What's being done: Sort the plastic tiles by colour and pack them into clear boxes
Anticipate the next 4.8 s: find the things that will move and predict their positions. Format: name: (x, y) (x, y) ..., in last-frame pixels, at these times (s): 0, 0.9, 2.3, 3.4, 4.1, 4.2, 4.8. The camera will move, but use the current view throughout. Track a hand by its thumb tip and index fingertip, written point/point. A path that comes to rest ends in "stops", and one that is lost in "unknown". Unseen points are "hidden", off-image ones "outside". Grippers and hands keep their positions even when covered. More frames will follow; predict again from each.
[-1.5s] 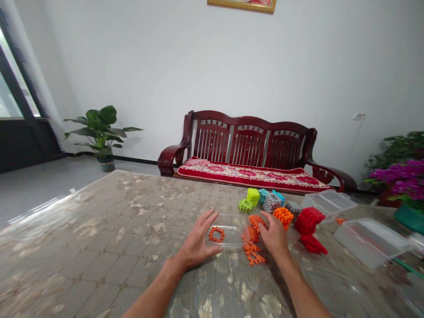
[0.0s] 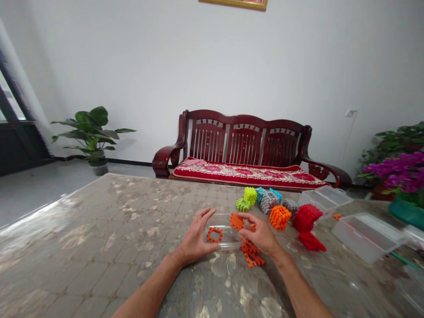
solid orange square tile: (237, 222) (228, 235) stops
orange lattice square tile: hidden (252, 233) (225, 230) (213, 234) stops
orange triangle tile: (249, 249) (249, 249) hidden (249, 249) (256, 235) (255, 230) (225, 233)
right hand: (242, 230)/(237, 216) (259, 225)/(258, 212) (231, 236)/(227, 212) (259, 250)/(250, 246) (260, 241)/(257, 238) (257, 237)/(255, 233) (237, 227)/(228, 224)

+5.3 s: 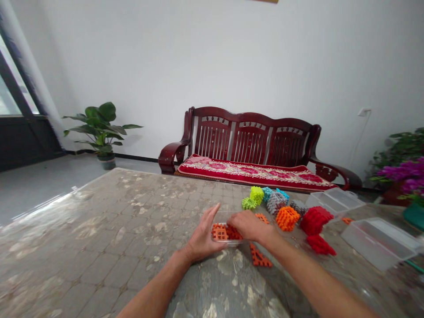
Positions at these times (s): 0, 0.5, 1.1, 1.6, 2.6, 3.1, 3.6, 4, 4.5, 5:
orange triangle tile: (233, 232) (229, 227) (228, 228) (228, 225) (231, 229) (232, 229) (233, 229) (229, 231) stops
right hand: (236, 228)/(232, 228) (233, 227)/(235, 225) (234, 227)/(233, 226) (236, 223)/(234, 225) (240, 228)/(235, 225) (237, 221)/(233, 221) (241, 227)/(234, 228) (236, 225)/(234, 222) (234, 235)/(226, 224) (232, 226)/(225, 223)

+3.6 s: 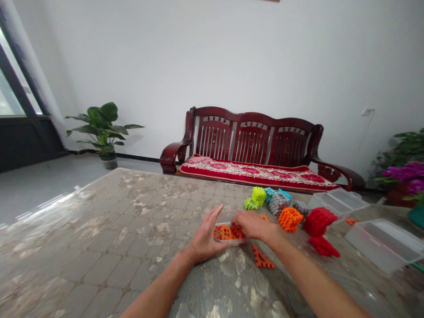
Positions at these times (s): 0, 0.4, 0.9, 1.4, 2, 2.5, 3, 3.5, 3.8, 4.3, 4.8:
orange perforated square tile: (265, 218) (265, 218) (265, 218) (265, 218) (265, 218) (263, 220) (262, 218) (243, 214) (224, 230) stops
right hand: (243, 228)/(236, 229) (238, 226)/(237, 223) (236, 236)/(228, 225) (234, 227)/(227, 223) (236, 228)/(231, 227) (266, 218)/(264, 213) (264, 221)/(265, 216) (245, 218)/(250, 203) (234, 231)/(231, 217) (232, 234)/(222, 224) (227, 232)/(225, 222)

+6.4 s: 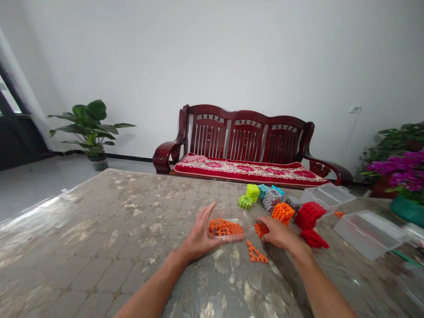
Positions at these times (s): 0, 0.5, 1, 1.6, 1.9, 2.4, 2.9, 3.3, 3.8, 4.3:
orange triangle tile: (255, 254) (255, 254) (255, 254) (255, 254) (255, 254) (260, 251) (262, 255) (232, 226) (225, 228) (223, 228)
solid orange square tile: (262, 229) (243, 215) (228, 225) (225, 227) (231, 225) stops
right hand: (266, 237)/(257, 219) (247, 222)/(241, 208) (239, 225)/(229, 214) (228, 224)/(220, 227) (250, 226)/(243, 226) (263, 257)/(256, 256) (274, 256)/(263, 251) (247, 227)/(237, 226) (238, 232)/(229, 232) (233, 228)/(224, 230)

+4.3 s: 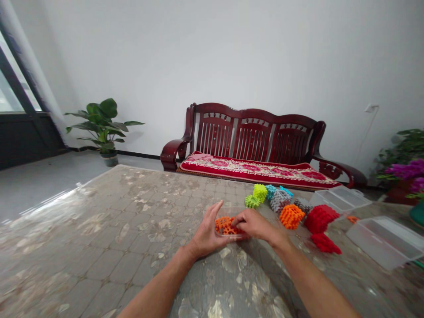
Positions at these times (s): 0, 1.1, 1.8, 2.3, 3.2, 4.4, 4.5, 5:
orange triangle tile: (231, 227) (228, 228) (227, 228) (225, 229) hidden (235, 217) (234, 218) (228, 226)
orange perforated square tile: (222, 223) (228, 209) (250, 267) stops
right hand: (240, 227)/(231, 229) (234, 209)/(230, 209) (230, 222)/(226, 222) (227, 221)/(224, 222) unknown

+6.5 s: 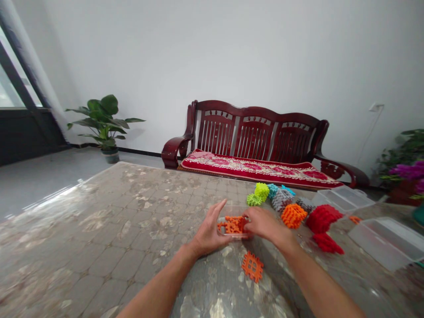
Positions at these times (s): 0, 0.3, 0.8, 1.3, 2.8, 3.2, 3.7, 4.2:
orange perforated square tile: (252, 266) (252, 266) (252, 266) (252, 266) (251, 266) (253, 267) (255, 272) (258, 250)
right hand: (250, 226)/(245, 221) (251, 231)/(247, 223) (251, 218)/(247, 220) (249, 228)/(244, 219) (259, 267)/(256, 256) (261, 273)/(254, 261) (270, 297)/(250, 261) (263, 262)/(250, 237)

